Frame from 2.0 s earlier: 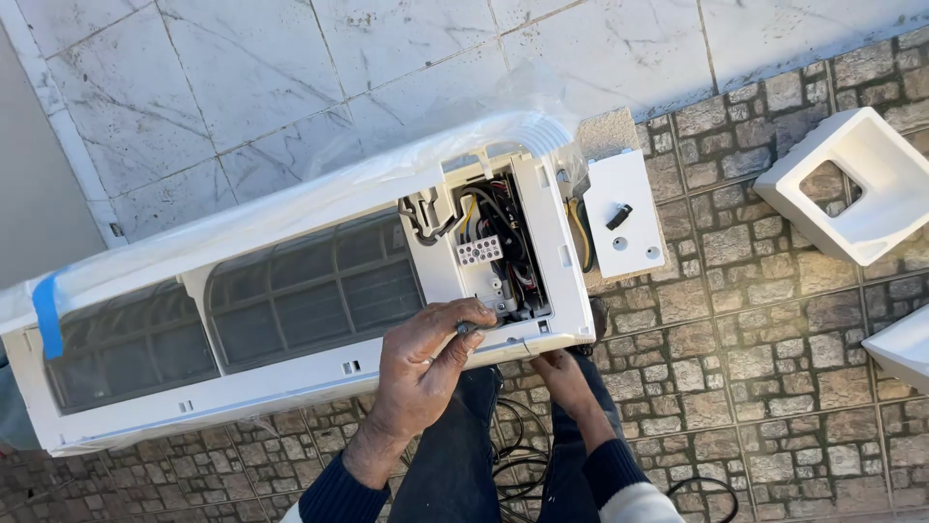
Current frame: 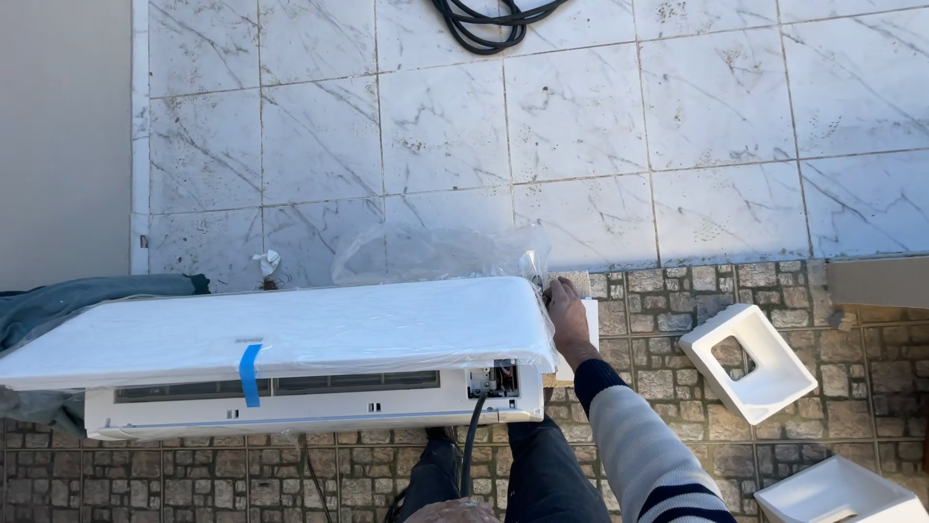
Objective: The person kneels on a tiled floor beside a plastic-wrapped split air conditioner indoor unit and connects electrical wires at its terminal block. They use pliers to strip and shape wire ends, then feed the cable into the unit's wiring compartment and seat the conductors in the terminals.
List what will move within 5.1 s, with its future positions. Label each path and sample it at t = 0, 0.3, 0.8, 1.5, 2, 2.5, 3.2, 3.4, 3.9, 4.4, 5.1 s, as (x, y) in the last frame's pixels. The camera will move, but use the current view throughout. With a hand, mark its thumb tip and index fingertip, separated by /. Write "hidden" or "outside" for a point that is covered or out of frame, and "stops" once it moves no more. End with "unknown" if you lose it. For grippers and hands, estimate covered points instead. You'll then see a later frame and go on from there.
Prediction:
green and yellow handled pliers: (549, 295) (557, 271) (548, 361) outside outside (551, 516) (505, 499) (506, 511) (505, 514) (511, 519) (536, 505)
black electrical cable: hidden (462, 439) (508, 490) outside (488, 513) (487, 497) (484, 466) (484, 472) (479, 490) (477, 503) (481, 492)
right hand: (537, 303)/(547, 292) (559, 278)/(568, 273) outside outside outside outside/(553, 503) (518, 482)/(526, 477) (525, 498)/(522, 477) (525, 508)/(519, 482) (523, 508)/(534, 479) (538, 497)/(552, 482)

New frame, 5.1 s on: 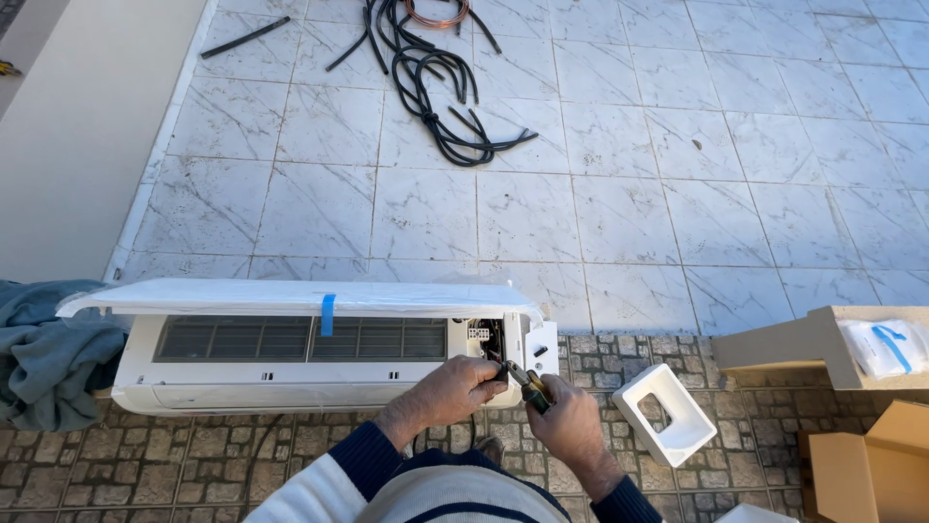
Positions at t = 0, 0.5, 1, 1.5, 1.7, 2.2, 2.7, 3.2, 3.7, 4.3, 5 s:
green and yellow handled pliers: (534, 389) (550, 397) (528, 404) (528, 415) (535, 399) (488, 390) (483, 376) (516, 387) (539, 400) (550, 350) (553, 345)
black electrical cable: (501, 369) (520, 378) (516, 381) (522, 380) (512, 373) (472, 362) (475, 354) (497, 352) (502, 356) (505, 368) (504, 371)
left hand: (506, 388)/(490, 393) (523, 394)/(505, 402) (522, 394)/(504, 400) (539, 400)/(527, 388) (524, 430)/(485, 403) (495, 395)/(506, 399) (504, 394)/(490, 412) (523, 407)/(496, 400) (506, 369)/(506, 372) (513, 377)/(512, 368) (514, 384)/(513, 374)
right hand: (531, 398)/(539, 389) (550, 410)/(556, 400) (514, 410)/(527, 387) (505, 420)/(510, 429) (520, 401)/(551, 390) (523, 409)/(525, 384) (525, 408)/(534, 388) (492, 419)/(533, 380) (553, 420)/(520, 407) (520, 369)/(523, 369) (521, 372)/(522, 368)

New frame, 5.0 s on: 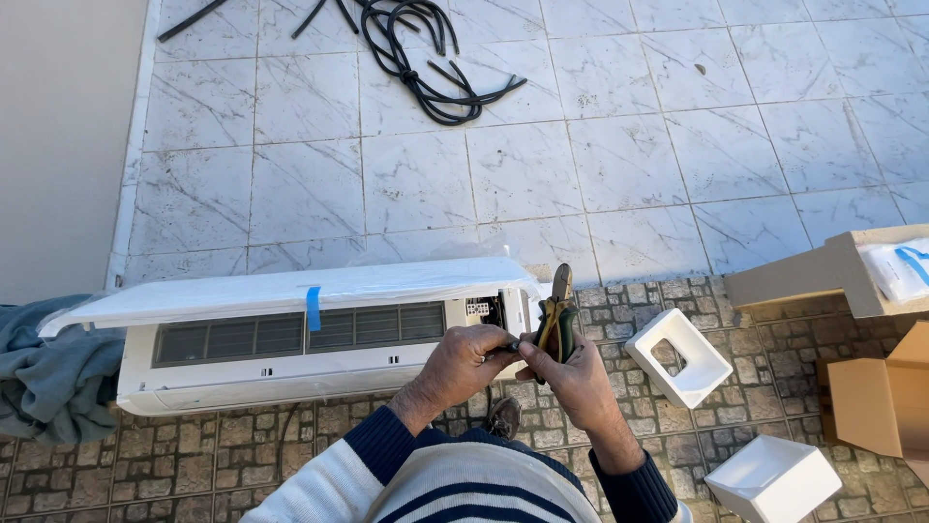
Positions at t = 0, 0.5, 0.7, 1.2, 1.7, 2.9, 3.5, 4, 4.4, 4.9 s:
green and yellow handled pliers: (557, 315) (560, 318) (576, 349) (550, 392) (549, 417) (543, 402) (549, 385) (554, 402) (551, 408) (594, 402)
black electrical cable: (508, 347) (514, 350) (507, 347) (520, 355) (526, 364) (531, 343) (514, 321) (520, 335) (520, 348) (509, 350)
left hand: (520, 359)/(518, 350) (521, 362)/(522, 353) (521, 357)/(511, 352) (525, 365)/(519, 358) (531, 374)/(527, 363) (520, 357)/(514, 378) (552, 346)/(516, 373) (525, 340)/(509, 369) (524, 363)/(519, 385) (518, 380)/(530, 368)
right hand: (525, 348)/(528, 341) (535, 348)/(531, 343) (558, 364)/(564, 361) (540, 413)/(560, 371) (544, 409)/(524, 420) (528, 416)/(531, 402) (532, 390)/(548, 375) (554, 392)/(523, 388) (537, 417)/(543, 428) (608, 414)/(607, 382)

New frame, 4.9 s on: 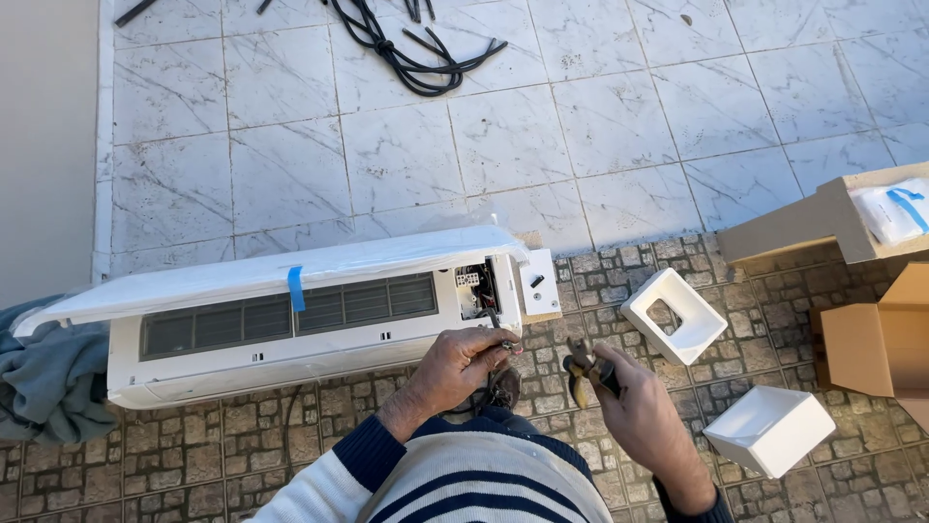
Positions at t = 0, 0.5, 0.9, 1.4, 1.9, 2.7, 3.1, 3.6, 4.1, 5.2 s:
green and yellow handled pliers: (586, 372) (576, 352) (560, 353) (537, 376) (570, 349) (569, 351) (552, 338) (566, 346) (556, 347) (548, 384)
black electrical cable: (496, 325) (499, 329) (499, 333) (493, 329) (496, 330) (497, 326) (505, 331) (527, 325) (523, 321) (524, 328)
left hand: (507, 354)/(519, 341) (519, 364)/(523, 350) (522, 372)/(529, 357) (527, 360)/(531, 350) (529, 363)/(530, 354) (525, 360)/(529, 346) (527, 351)/(523, 350) (512, 346)/(532, 336) (518, 348)/(531, 339) (549, 353)/(534, 391)
right hand: (600, 383)/(598, 351) (542, 366)/(583, 334) (539, 372)/(575, 331) (518, 375)/(541, 350) (542, 357)/(586, 326) (547, 354)/(588, 327) (531, 355)/(558, 318) (542, 352)/(578, 327) (535, 357)/(576, 321) (550, 391)/(565, 380)

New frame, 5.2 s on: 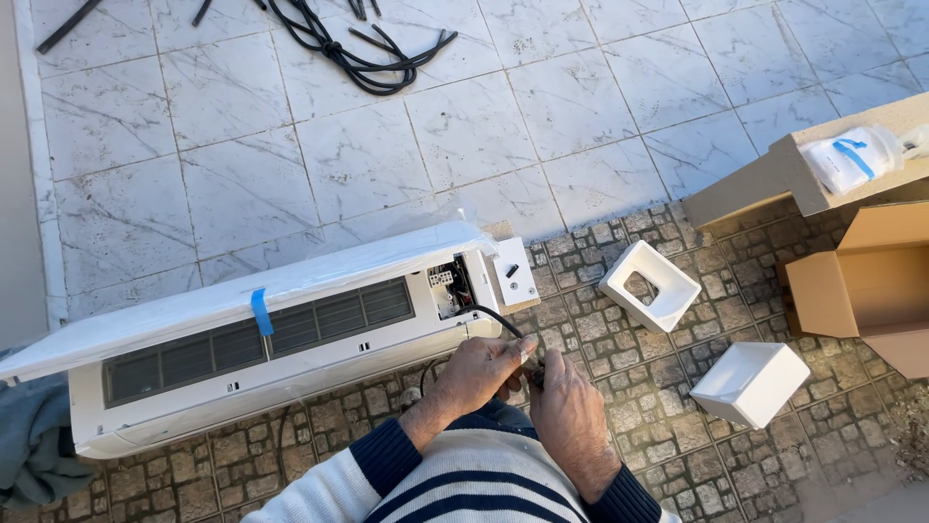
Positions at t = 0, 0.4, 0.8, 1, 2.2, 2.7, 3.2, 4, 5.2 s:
green and yellow handled pliers: (533, 373) (537, 374) (534, 403) (533, 405) (536, 404) (555, 382) (567, 369) (553, 344) (538, 375)
left hand: (529, 343)/(519, 382) (519, 337)/(496, 380) (517, 340)/(502, 377) (515, 344)/(503, 381) (523, 343)/(504, 375) (526, 363)/(507, 392) (514, 353)/(494, 375) (512, 357)/(523, 343) (497, 373)/(477, 361)
right hand: (535, 380)/(549, 367) (518, 382)/(525, 389) (534, 385)/(511, 388) (539, 386)/(511, 389) (536, 387)/(513, 391) (537, 391)/(542, 373) (549, 371)/(554, 354) (529, 355)/(531, 330) (525, 392)/(545, 361)

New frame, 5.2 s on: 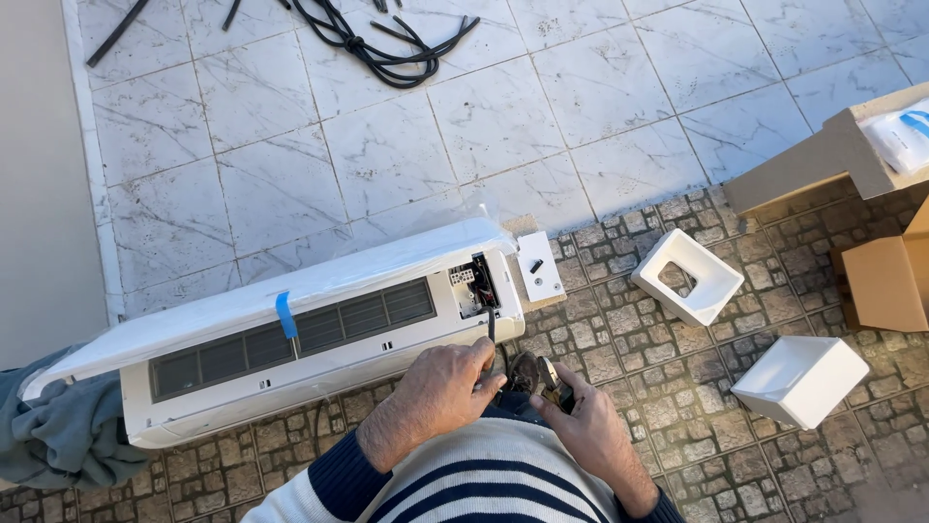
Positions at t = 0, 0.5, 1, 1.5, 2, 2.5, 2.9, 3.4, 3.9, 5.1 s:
green and yellow handled pliers: (549, 384) (532, 382) (532, 385) (526, 387) (542, 393) (563, 382) (558, 392) (525, 307) (461, 335) (503, 314)
black electrical cable: (491, 330) (508, 335) (499, 337) (504, 352) (501, 326) (494, 327) (466, 334) (442, 340) (422, 355) (472, 325)
left hand: (502, 384)/(483, 372) (501, 374)/(498, 370) (517, 370)/(486, 390) (505, 331)/(501, 363) (517, 346)/(514, 376) (507, 361)/(521, 371) (466, 358)/(468, 362) (421, 355)/(421, 364) (422, 369)/(429, 348) (469, 337)/(471, 338)
right hand: (534, 401)/(557, 368) (539, 407)/(535, 373) (529, 394)/(542, 372) (509, 380)/(500, 381) (527, 389)/(524, 395) (546, 389)/(571, 367) (542, 385)/(551, 378) (492, 327)/(499, 314) (439, 353)/(440, 339) (484, 332)/(485, 315)

